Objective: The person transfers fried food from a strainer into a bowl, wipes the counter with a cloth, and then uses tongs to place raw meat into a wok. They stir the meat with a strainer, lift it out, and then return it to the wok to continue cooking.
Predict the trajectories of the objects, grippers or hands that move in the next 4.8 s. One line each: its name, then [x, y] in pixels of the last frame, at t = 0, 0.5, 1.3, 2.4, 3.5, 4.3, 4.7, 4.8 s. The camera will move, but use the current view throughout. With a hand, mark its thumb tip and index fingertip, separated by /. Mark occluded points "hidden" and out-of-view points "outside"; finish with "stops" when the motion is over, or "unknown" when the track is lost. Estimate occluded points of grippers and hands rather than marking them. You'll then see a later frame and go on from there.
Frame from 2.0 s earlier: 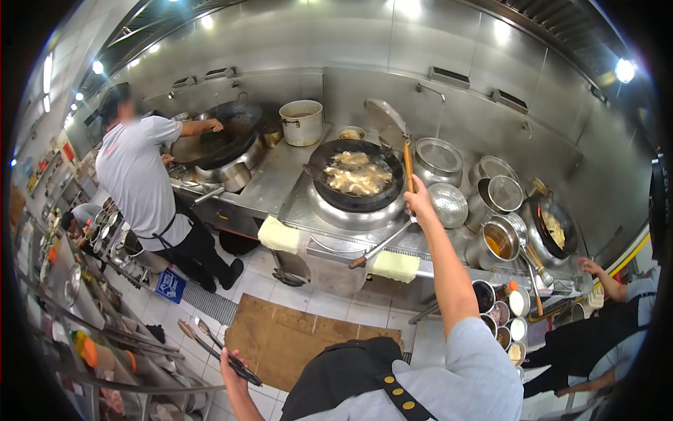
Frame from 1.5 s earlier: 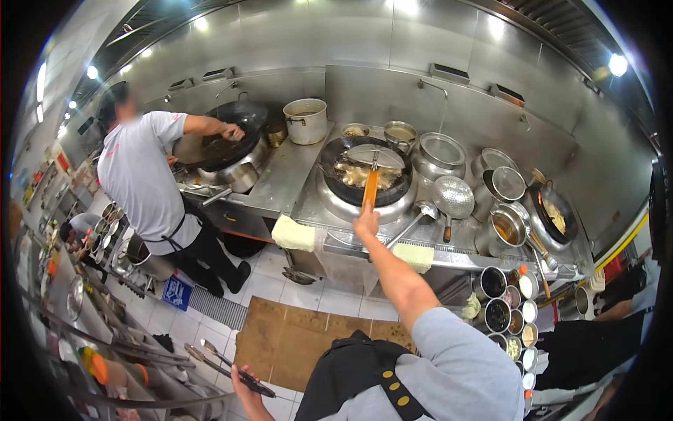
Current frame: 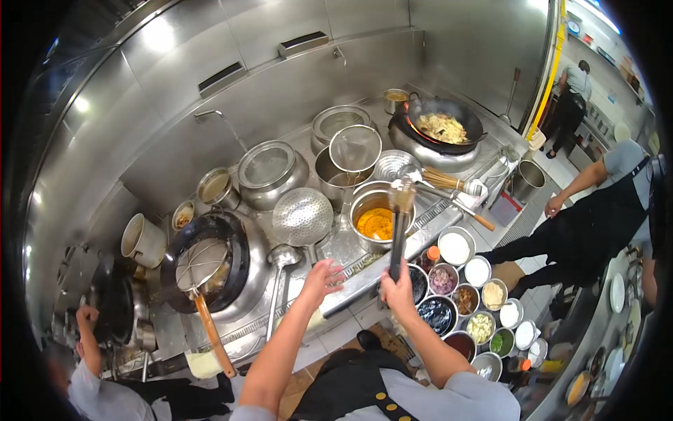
black-handled metal tongs: [399, 229] [427, 224] [283, 196] [260, 147] [254, 138] [274, 164] [277, 173] [277, 179]
round mesh sieve with metal handle: [354, 151] [354, 151] [214, 254] [211, 239] [208, 239] [204, 241] [205, 253] [204, 253]
left hand: [327, 259]/[333, 259] [310, 219]/[320, 221] [219, 355]/[234, 354] [220, 334]/[235, 342] [217, 335]/[231, 340] [219, 336]/[233, 341] [219, 350]/[233, 349] [218, 350]/[232, 349]
right hand: [382, 272]/[392, 255] [409, 251]/[414, 244] [291, 205]/[301, 186] [259, 143]/[266, 152] [266, 137]/[259, 125] [281, 160]/[283, 155] [287, 177]/[289, 166] [290, 193]/[295, 177]

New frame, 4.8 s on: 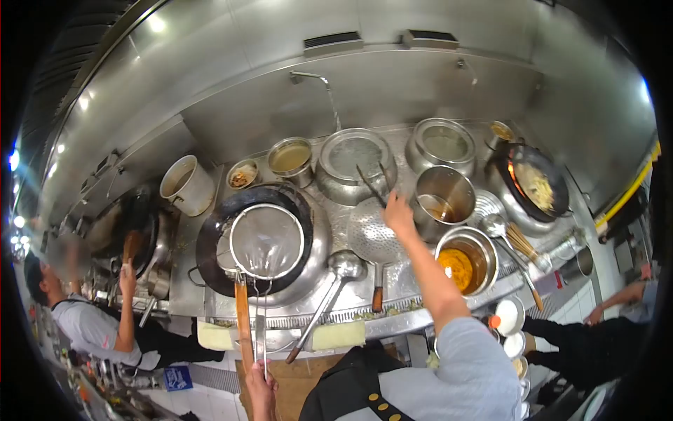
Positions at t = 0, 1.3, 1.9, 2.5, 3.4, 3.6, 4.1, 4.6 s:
black-handled metal tongs: [375, 186] [412, 359] [327, 409] outside outside outside outside hidden
round mesh sieve with metal handle: [266, 244] [454, 177] stops
left hand: [253, 361]/[269, 361] outside/[280, 416] outside outside outside outside outside outside
right hand: [385, 208]/[396, 192] [409, 385]/[424, 368] outside/[345, 415] outside outside outside outside unknown

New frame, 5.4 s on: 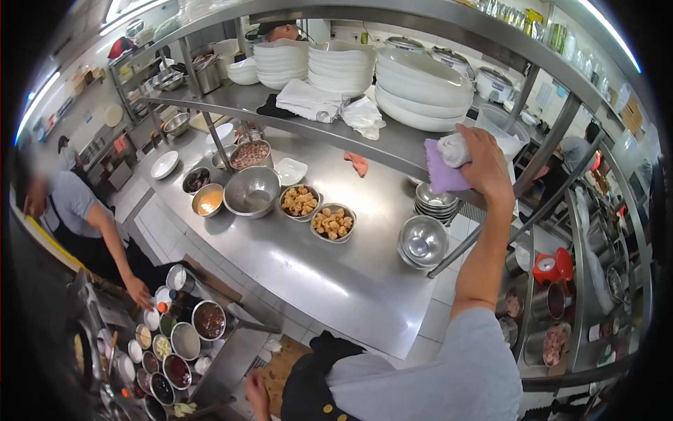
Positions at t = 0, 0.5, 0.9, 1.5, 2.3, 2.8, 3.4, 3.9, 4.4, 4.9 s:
crumpled white cloth: [453, 149] [440, 229] [378, 289] [385, 293] stops
purple cloth: [444, 171] [444, 171] [444, 171] [455, 167] [366, 289] [361, 255] [320, 282] [264, 278] [288, 262] [316, 260]
left hand: [259, 375]/[256, 371] [329, 236]/[337, 222] [316, 274]/[323, 266] [331, 298]/[337, 289] [336, 309]/[349, 309] [367, 262]/[364, 241] [316, 267]/[337, 271] [307, 283]/[311, 271] [263, 261]/[284, 250] [296, 258]/[300, 247]
right hand: [474, 156]/[463, 124] [447, 240]/[441, 202] [383, 299]/[378, 279] [464, 185]/[465, 160] [371, 303]/[365, 295] [340, 246]/[343, 230] [326, 255]/[297, 264] [290, 281]/[284, 269] [304, 254]/[295, 248] [350, 249]/[337, 244]

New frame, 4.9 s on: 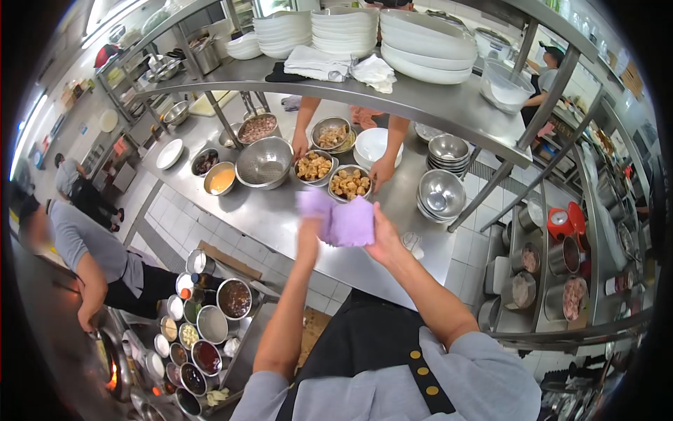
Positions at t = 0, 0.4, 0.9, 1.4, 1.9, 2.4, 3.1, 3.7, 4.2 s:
crumpled white cloth: [412, 245] [412, 245] [412, 245] [412, 245] [412, 245] [398, 233] [493, 107] [473, 110] hidden
purple cloth: [340, 219] [351, 244] [350, 241] [441, 96] [465, 114] [465, 114] [465, 114] [465, 114] hidden
left hand: [320, 217]/[323, 207] [349, 236]/[354, 227] [340, 230]/[356, 230] [495, 111]/[507, 89] [413, 235]/[418, 217] [393, 221]/[400, 219] [475, 111]/[490, 85] [287, 311]/[284, 295] [347, 416]/[345, 416]
right hand: [374, 202]/[360, 200] [369, 216]/[370, 207] [365, 246]/[358, 247] [435, 272]/[432, 266] [452, 267]/[449, 260] [445, 250]/[442, 244] [426, 263]/[420, 255] [340, 312]/[336, 311] [308, 330]/[305, 329]

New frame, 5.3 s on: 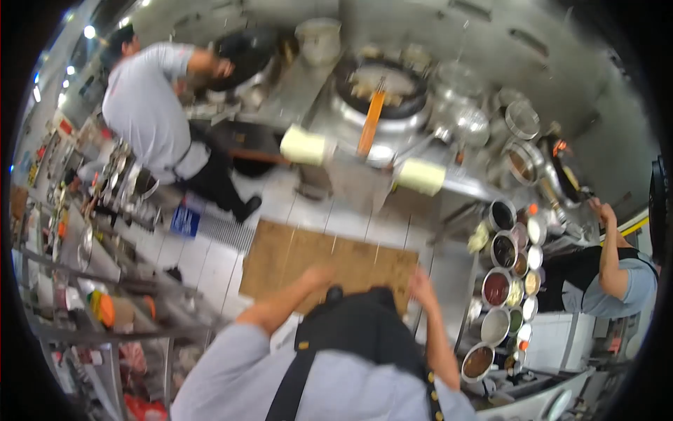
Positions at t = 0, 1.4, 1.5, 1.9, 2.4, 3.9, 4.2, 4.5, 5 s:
wire skimmer with wooden handle: [382, 84] [382, 84] [382, 84] [382, 84] [382, 84] [389, 70] [373, 50] [370, 42] [385, 59]
left hand: [329, 278]/[329, 274] [368, 266]/[367, 259] [357, 278]/[358, 269] [290, 337]/[290, 334] [269, 296]/[272, 296] [298, 337]/[297, 335] [289, 333]/[289, 331] [285, 334]/[286, 332] [295, 334]/[294, 333]
right hand: [410, 279]/[411, 269] [312, 279]/[306, 273] [348, 254]/[347, 249] [420, 325]/[419, 324] [399, 212]/[400, 208] [406, 101]/[409, 101] [404, 103]/[401, 89] [404, 101]/[402, 83] [413, 111]/[411, 99]

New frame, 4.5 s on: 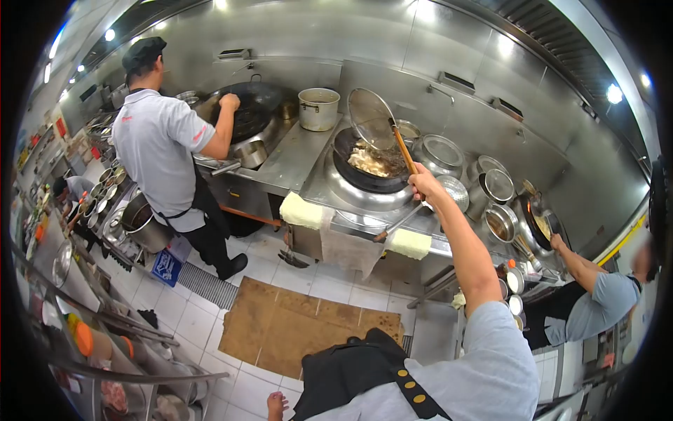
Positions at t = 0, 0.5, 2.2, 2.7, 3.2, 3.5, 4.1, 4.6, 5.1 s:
wire skimmer with wooden handle: [376, 120] [387, 136] [444, 156] [431, 131] [412, 133] [407, 147] [384, 134] [382, 123] [379, 133]
right hand: [410, 180]/[408, 163] [412, 187]/[411, 175] [447, 198]/[451, 187] [441, 181]/[446, 167] [427, 180]/[430, 165] [416, 181]/[418, 177] [413, 185]/[412, 167] [414, 190]/[415, 168] [410, 195]/[411, 175]

